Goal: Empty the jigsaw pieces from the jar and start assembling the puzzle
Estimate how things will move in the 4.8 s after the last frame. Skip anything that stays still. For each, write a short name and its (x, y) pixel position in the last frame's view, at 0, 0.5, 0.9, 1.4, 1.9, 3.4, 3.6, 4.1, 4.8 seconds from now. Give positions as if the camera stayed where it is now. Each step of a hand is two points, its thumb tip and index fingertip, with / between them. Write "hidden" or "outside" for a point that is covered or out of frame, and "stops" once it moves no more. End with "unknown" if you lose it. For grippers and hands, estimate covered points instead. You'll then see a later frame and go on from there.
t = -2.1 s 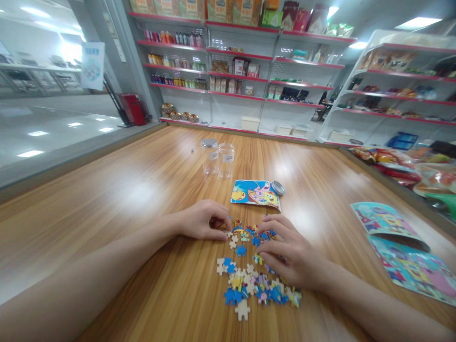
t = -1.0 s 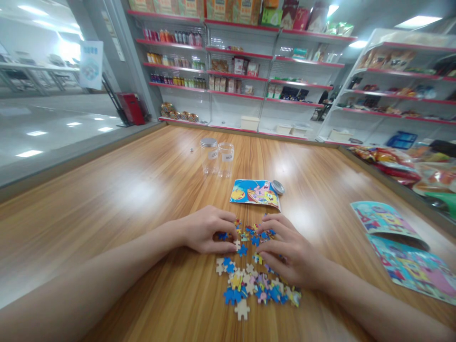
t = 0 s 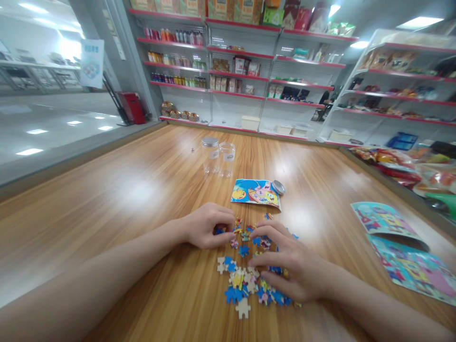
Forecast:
blue jigsaw piece: (220, 230) (219, 230) (219, 230) (219, 230) (219, 230) (219, 230) (220, 232) (229, 218) (229, 218)
bunch of colorful jigsaw pieces: (279, 295) (288, 307) (289, 311) stops
left hand: (235, 238)/(227, 238) (234, 238)/(226, 240) (235, 239)/(227, 241) (235, 239)/(227, 241) (234, 238)/(227, 241) (235, 239)/(225, 242) (238, 248)/(238, 246) (234, 282)/(237, 274) (228, 273)/(231, 262)
right hand: (266, 273)/(252, 268) (267, 281)/(252, 272) (263, 277)/(256, 267) (265, 263)/(258, 261) (262, 292)/(251, 277) (263, 279)/(253, 275) (264, 282)/(251, 279) (261, 285)/(249, 275) (261, 285)/(258, 275)

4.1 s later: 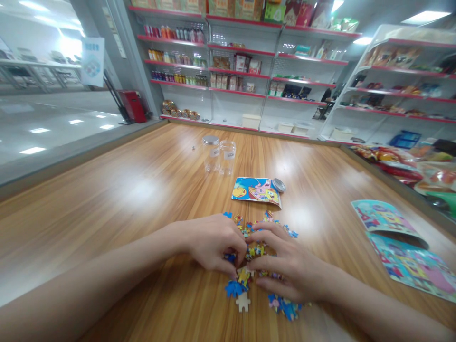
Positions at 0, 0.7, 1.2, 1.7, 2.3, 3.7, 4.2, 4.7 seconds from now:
jigsaw piece with plain beige back: hidden hidden (222, 258) (225, 246) (224, 243) (224, 243) (216, 256) hidden
left hand: (235, 277)/(237, 269) (229, 268)/(232, 258) (226, 255)/(230, 252) (230, 243)/(234, 245) (223, 228)/(221, 228) (226, 241)/(228, 246) (216, 266)/(217, 252) (219, 253)/(220, 249)
right hand: (261, 280)/(249, 270) (261, 279)/(258, 270) (260, 279)/(257, 270) (259, 280)/(256, 272) (258, 278)/(262, 273) (258, 279)/(251, 269) stops

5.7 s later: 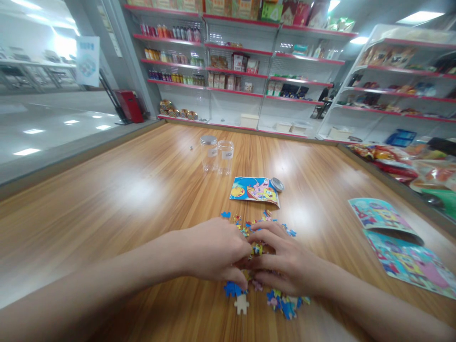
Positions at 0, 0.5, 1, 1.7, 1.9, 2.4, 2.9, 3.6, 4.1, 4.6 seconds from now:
left hand: (243, 283)/(236, 269) (243, 279)/(235, 274) (239, 264)/(233, 259) (239, 259)/(233, 255) (240, 259)/(237, 255) (225, 259)/(230, 254) (223, 269)/(229, 264) (232, 266)/(232, 268) (232, 274)/(236, 267) (234, 271)/(236, 264)
right hand: (256, 277)/(250, 269) (257, 276)/(254, 272) (258, 278)/(256, 276) (261, 285)/(255, 283) (261, 287)/(256, 285) (259, 283)/(249, 279) (257, 271)/(249, 274) (258, 267)/(257, 269) (262, 268)/(253, 270) (261, 279)/(259, 276)

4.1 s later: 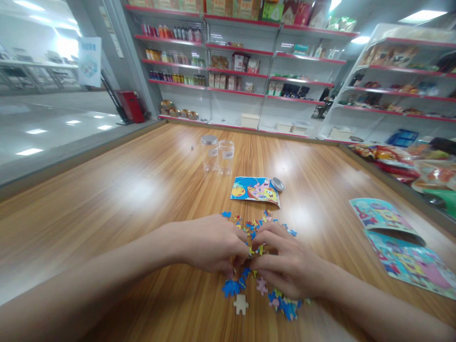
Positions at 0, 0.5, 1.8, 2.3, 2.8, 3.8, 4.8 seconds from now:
red and white jigsaw piece with plain back: (241, 304) (241, 304) (241, 304) (248, 297) (247, 298) (248, 309) (248, 309)
left hand: (232, 274)/(236, 267) (234, 270)/(236, 263) (242, 289)/(230, 266) (237, 296)/(224, 267) (242, 287)/(230, 267) (230, 210)/(231, 211) (235, 227)/(233, 231)
right hand: (263, 267)/(253, 270) (261, 279)/(259, 275) (261, 317)/(246, 303) (257, 306)/(250, 291) (253, 303)/(248, 291) (279, 223)/(286, 227) (296, 272)/(287, 256)

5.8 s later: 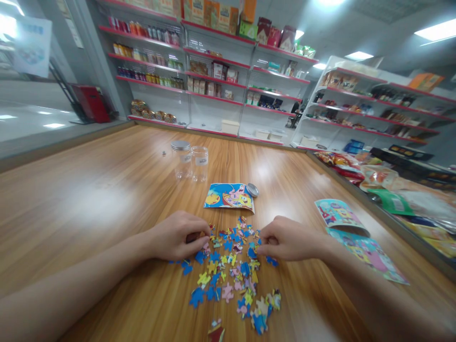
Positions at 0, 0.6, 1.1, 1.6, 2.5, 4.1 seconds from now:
bunch of colorful jigsaw pieces: (264, 310) (261, 314) (258, 318) (261, 315) (255, 322) (259, 323)
right hand: (262, 256)/(274, 255) (265, 312)/(265, 287) (265, 316)/(264, 306) (271, 273)/(271, 271) (266, 330)/(254, 317) (268, 337)/(264, 325)

